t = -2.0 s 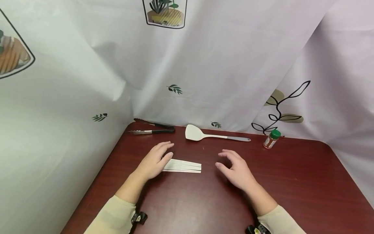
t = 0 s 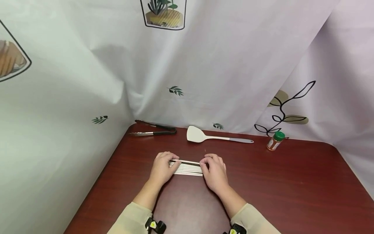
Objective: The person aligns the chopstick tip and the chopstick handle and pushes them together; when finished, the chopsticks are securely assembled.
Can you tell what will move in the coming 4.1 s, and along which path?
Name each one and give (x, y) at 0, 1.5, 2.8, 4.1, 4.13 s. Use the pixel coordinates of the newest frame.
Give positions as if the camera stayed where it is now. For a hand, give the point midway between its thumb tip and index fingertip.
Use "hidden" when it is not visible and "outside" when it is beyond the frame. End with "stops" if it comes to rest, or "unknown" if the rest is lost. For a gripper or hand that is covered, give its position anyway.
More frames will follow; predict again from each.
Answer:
white chopstick handle: (176, 161) (194, 162) (236, 163) (237, 165) (238, 165)
white chopstick tip: (195, 162) (215, 164) (256, 167) stops
left hand: (176, 162) (190, 163) (228, 164) (232, 166) (232, 166)
right hand: (198, 166) (213, 166) (254, 169) stops

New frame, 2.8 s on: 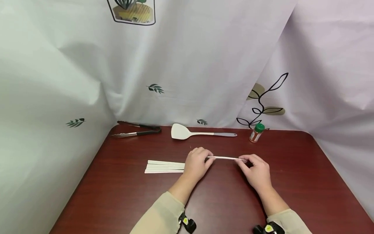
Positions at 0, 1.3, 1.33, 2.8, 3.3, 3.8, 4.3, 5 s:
white chopstick tip: (237, 159) (236, 160) (237, 160) (242, 157) (244, 156) (244, 155) (242, 158) (242, 158)
right hand: (237, 162) (237, 162) (238, 162) (248, 160) (250, 159) (249, 158) (249, 156) (232, 157)

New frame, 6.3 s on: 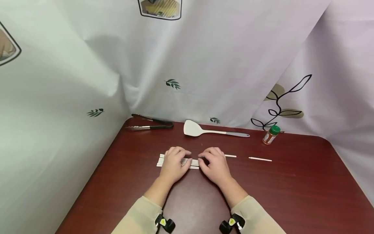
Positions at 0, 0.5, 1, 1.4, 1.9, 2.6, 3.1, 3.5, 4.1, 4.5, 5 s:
white chopstick handle: hidden (173, 157) (174, 157) (173, 156) (171, 155) (181, 156) (201, 156) (215, 158) (239, 160) stops
white chopstick tip: hidden (185, 159) (185, 158) (186, 158) (189, 155) (199, 158) (219, 158) (234, 160) (257, 163) (255, 164) (253, 165)
left hand: (188, 158) (169, 157) (169, 158) (169, 158) (168, 157) (180, 159) (200, 158) (214, 160) (236, 162) (238, 163) (235, 164)
right hand: (197, 160) (185, 161) (183, 160) (183, 161) (185, 157) (197, 160) (218, 160) (232, 162) (256, 164) (255, 166) (254, 167)

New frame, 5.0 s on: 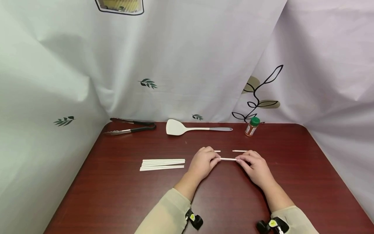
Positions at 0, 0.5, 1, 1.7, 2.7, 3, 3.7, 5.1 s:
white chopstick handle: (223, 159) (219, 156) (215, 153) (215, 152) (206, 153) stops
white chopstick tip: (235, 159) (238, 157) (239, 155) stops
left hand: (218, 160) (216, 158) (212, 154) (211, 152) (208, 153) (191, 155) (160, 154) (146, 162)
right hand: (237, 161) (239, 160) (241, 157) (242, 155) (238, 153) (221, 154) (190, 158) (170, 162)

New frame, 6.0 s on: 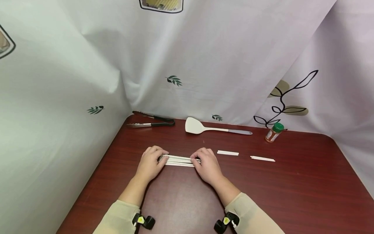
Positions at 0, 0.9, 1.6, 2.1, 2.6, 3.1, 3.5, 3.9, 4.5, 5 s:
white chopstick handle: (171, 156) (171, 155) (178, 157) (188, 157) (201, 157) (212, 157) (225, 158) (234, 159) (240, 162) (239, 162)
white chopstick tip: (190, 159) (192, 156) (199, 159) (209, 158) (222, 159) (233, 159) (247, 162) (256, 163) stops
left hand: (165, 157) (166, 158) (173, 160) (183, 159) (195, 159) (207, 159) (220, 159) (230, 161) (236, 163) (235, 163)
right hand: (188, 161) (190, 158) (197, 161) (207, 161) (220, 161) (232, 161) (246, 163) (255, 164) stops

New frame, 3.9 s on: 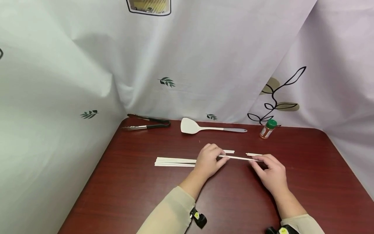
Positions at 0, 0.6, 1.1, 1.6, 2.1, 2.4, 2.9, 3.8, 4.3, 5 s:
white chopstick tip: (251, 160) (251, 161) (251, 161) (251, 162) (255, 160) (254, 159) (255, 157) (255, 157) (255, 157) (258, 157)
right hand: (250, 161) (253, 163) (252, 164) (253, 163) (257, 162) (257, 162) (258, 160) (258, 159) (258, 159) (256, 156)

